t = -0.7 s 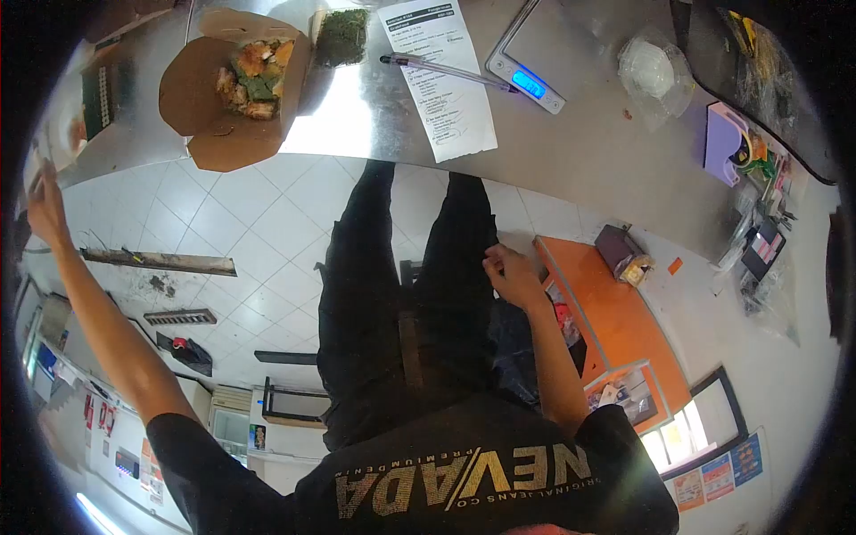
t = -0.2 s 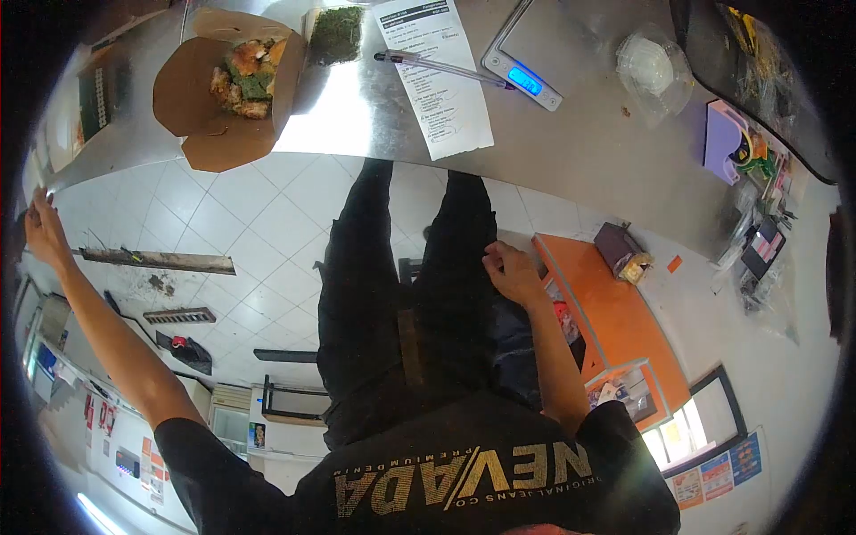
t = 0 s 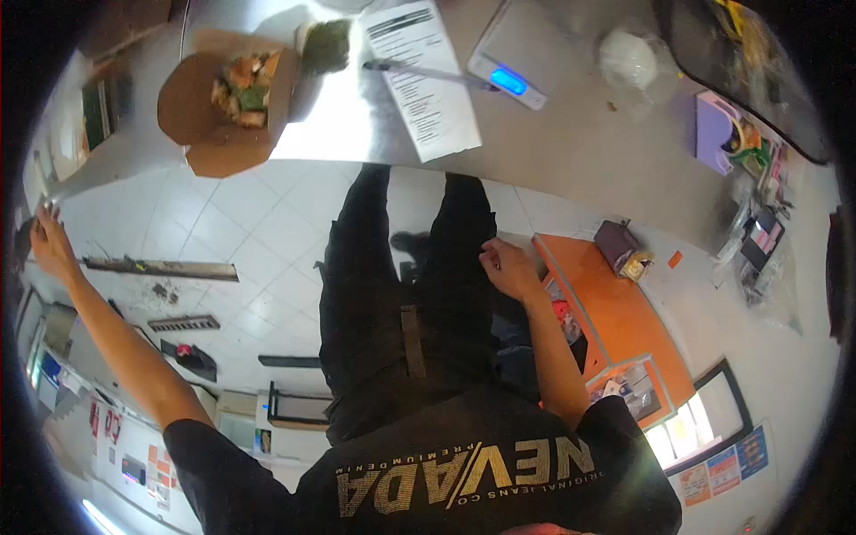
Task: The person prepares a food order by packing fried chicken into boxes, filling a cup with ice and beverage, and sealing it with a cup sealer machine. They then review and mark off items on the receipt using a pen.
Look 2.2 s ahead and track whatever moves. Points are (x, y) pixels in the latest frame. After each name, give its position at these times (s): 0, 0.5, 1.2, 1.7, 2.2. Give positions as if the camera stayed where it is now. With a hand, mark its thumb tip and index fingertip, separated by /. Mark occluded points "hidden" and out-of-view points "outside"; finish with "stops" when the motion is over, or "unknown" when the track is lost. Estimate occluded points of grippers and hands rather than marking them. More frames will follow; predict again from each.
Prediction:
left hand: (43, 212)/(44, 209) (270, 231)/(263, 237) (364, 272)/(354, 269) unknown
right hand: (484, 258)/(486, 251) (757, 277)/(752, 263) (780, 122)/(779, 117) unknown

